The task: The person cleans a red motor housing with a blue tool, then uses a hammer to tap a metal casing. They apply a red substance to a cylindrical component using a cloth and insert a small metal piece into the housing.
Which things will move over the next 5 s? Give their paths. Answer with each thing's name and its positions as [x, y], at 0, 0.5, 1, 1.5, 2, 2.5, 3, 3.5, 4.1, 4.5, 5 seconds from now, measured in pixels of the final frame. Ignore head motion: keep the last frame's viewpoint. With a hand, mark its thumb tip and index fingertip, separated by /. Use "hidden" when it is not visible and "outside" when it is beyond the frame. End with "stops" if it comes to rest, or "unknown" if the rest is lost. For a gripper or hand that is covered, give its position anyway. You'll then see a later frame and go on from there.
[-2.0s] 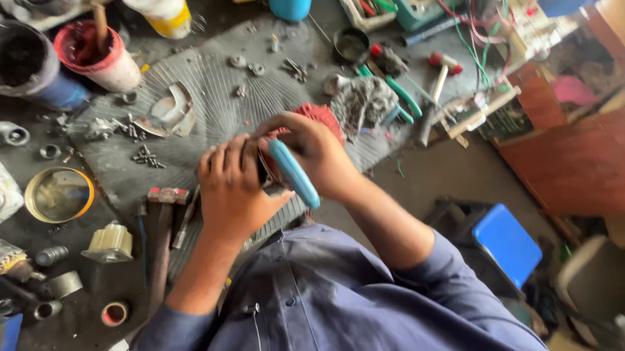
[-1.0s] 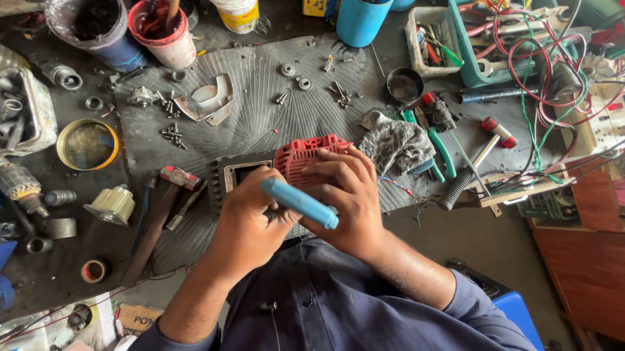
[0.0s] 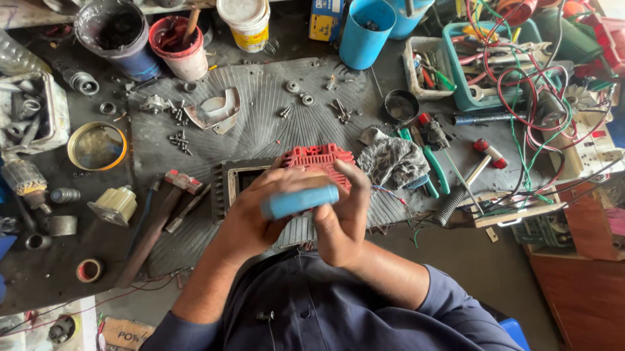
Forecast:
blue T-handle wrench: [299, 202] [284, 198] [294, 196] [297, 181] [281, 125] [295, 121] [295, 160] [313, 216] [318, 224] [325, 220] [325, 214]
red and grey motor housing: [283, 169] [279, 168] [306, 201] [305, 210] [295, 205] [304, 196] [301, 197] [284, 209] [283, 199] [280, 197] [285, 196]
left hand: [295, 209]/[309, 185] [298, 215]/[302, 193] [306, 218]/[313, 203] [300, 211]/[305, 193] [294, 172]/[296, 149] [303, 174]/[300, 155] [300, 181]/[300, 171] [311, 229]/[307, 217] [306, 232]/[314, 212] [309, 230]/[307, 223] [308, 225]/[308, 221]
right hand: [315, 210]/[332, 152] [248, 238]/[298, 191] [262, 221]/[320, 184] [325, 176]/[316, 143] [266, 137]/[293, 103] [304, 82]/[269, 89] [313, 168]/[279, 162] [314, 257]/[319, 201] [290, 223]/[337, 185] [324, 253]/[354, 183] [344, 227]/[365, 186]

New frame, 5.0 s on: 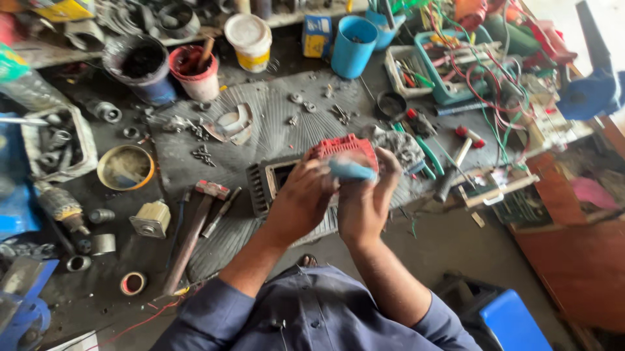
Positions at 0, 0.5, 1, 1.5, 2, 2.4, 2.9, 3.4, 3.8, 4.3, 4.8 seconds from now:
blue T-handle wrench: [352, 171] [340, 179] [338, 166] [337, 165] [339, 164] [332, 169] [334, 171] [330, 168] [329, 170] [338, 166] [331, 162]
red and grey motor housing: [312, 163] [309, 162] [307, 162] [300, 162] [299, 163] [299, 160] [299, 161] [302, 162] [303, 161] [305, 163] [316, 180]
left hand: [335, 187]/[336, 181] [330, 192]/[334, 169] [332, 187]/[332, 165] [330, 185]/[328, 171] [331, 188]/[331, 171] [327, 188]/[330, 163] [325, 193]/[330, 168] [329, 189]/[334, 164] [324, 188]/[332, 169] [330, 186]/[332, 156] [329, 184]/[334, 165]
right hand: [375, 170]/[382, 143] [364, 165]/[358, 135] [358, 143]/[330, 125] [360, 140]/[334, 110] [355, 138]/[334, 121] [364, 148]/[362, 121] [356, 150]/[350, 126] [348, 165]/[363, 132] [312, 193]/[364, 153] [351, 145]/[323, 152] [338, 179]/[337, 161]

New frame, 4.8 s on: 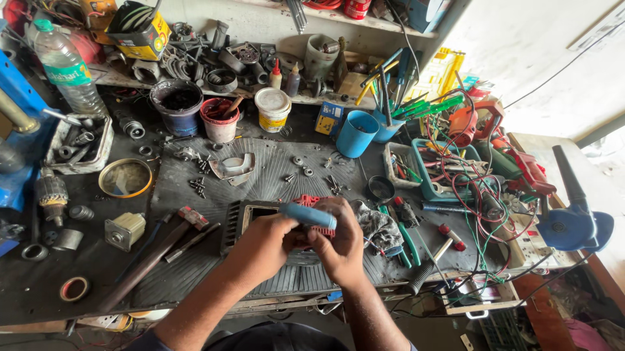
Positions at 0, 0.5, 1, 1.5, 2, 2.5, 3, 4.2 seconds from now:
blue T-handle wrench: [309, 216] [313, 215] [310, 222] [312, 218] [288, 231] [317, 228] [306, 221] [330, 231]
red and grey motor housing: [291, 229] [290, 216] stops
left hand: [303, 238]/[312, 221] [309, 241]/[307, 217] [301, 236]/[295, 222] [306, 241]/[304, 230] [294, 244]/[302, 213] [298, 243]/[299, 230] [301, 242]/[296, 227] [298, 250]/[291, 237]
right hand: [310, 233]/[314, 217] [307, 226]/[304, 217] [302, 229]/[305, 227] [303, 230]/[302, 219] [287, 245]/[296, 232] [289, 242]/[302, 225] [296, 230]/[300, 218] [310, 237]/[315, 227]

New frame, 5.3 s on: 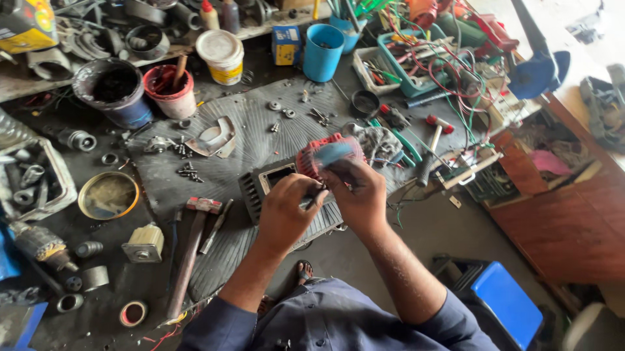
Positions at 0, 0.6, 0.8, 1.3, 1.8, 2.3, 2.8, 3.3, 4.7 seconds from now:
blue T-handle wrench: [333, 156] [402, 175] [450, 137] [420, 145] [408, 144] [392, 143] [394, 139] [359, 142] hidden
red and grey motor housing: [303, 174] [303, 174] [303, 174] [303, 174] [303, 174] [319, 166] [314, 170] [312, 173] [288, 155]
small metal bolt: [308, 202] [332, 193] [312, 171] [274, 130] stops
left hand: [323, 193]/[315, 186] [333, 198]/[329, 186] [290, 151]/[287, 143] [276, 101]/[267, 100] unknown
right hand: [328, 174]/[327, 166] [383, 183]/[383, 174] [426, 154]/[426, 142] [435, 150]/[417, 126] [408, 150]/[401, 121] [392, 149]/[389, 124] [390, 146]/[384, 118] [365, 163]/[356, 117] [293, 54]/[296, 55]

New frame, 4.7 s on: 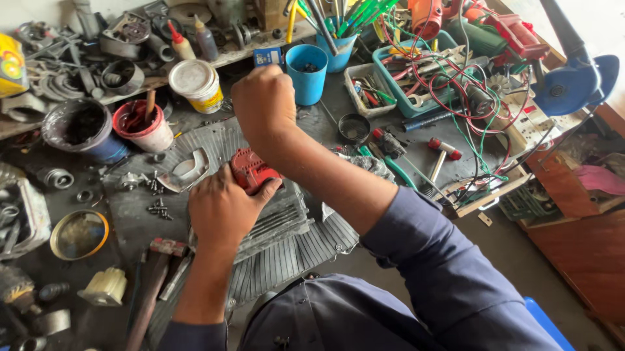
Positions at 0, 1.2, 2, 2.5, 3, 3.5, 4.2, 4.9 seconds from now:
blue T-handle wrench: hidden [321, 198] [335, 214] [320, 206] [335, 206] [334, 180] [347, 208] [362, 214]
red and grey motor housing: [254, 197] [267, 222] [270, 224] [270, 223] [269, 225] [268, 222] [279, 224] [282, 223]
left hand: [280, 185]/[231, 176] [308, 232]/[247, 199] [308, 236]/[248, 202] [308, 240]/[248, 203] [308, 239]/[248, 202] [307, 235]/[250, 200] [300, 248]/[257, 200] [301, 247]/[263, 201]
right hand: [254, 89]/[259, 89] [316, 161]/[290, 167] [344, 216]/[352, 179] [300, 246]/[338, 196] [344, 186]/[323, 169] [350, 219]/[330, 209] [347, 227]/[338, 195] [356, 204]/[360, 173]

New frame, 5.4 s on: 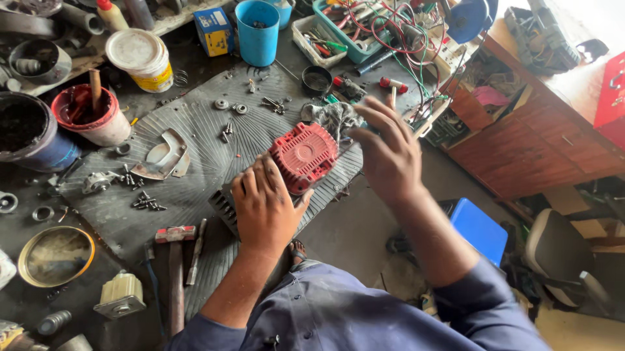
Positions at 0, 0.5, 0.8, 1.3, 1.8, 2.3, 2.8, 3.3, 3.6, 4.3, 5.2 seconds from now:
blue T-handle wrench: [358, 137] [354, 129] [361, 131] [352, 130] [373, 128] [361, 120] [361, 131] [354, 114] [369, 139] [349, 146] [327, 144]
red and grey motor housing: [286, 171] [286, 171] [287, 169] [287, 170] [290, 170] [288, 170] [288, 169] [288, 169] [289, 169] [306, 174] [306, 174]
left hand: [309, 191]/[266, 154] [308, 190]/[266, 154] [308, 190]/[266, 152] [309, 190]/[266, 153] [310, 190]/[267, 153] [308, 189]/[266, 152] [308, 190]/[267, 153] [307, 191]/[266, 153] [305, 192]/[265, 154] [352, 145]/[331, 123] [326, 143]/[307, 121]
right hand: [362, 136]/[354, 132] [341, 141]/[331, 122] [363, 146]/[355, 135] [340, 141]/[332, 126] [364, 133]/[369, 119] [363, 144]/[355, 134] [377, 118]/[363, 94] [357, 138]/[338, 124] [386, 135]/[372, 101] [355, 156]/[351, 134] [331, 124]/[314, 138]

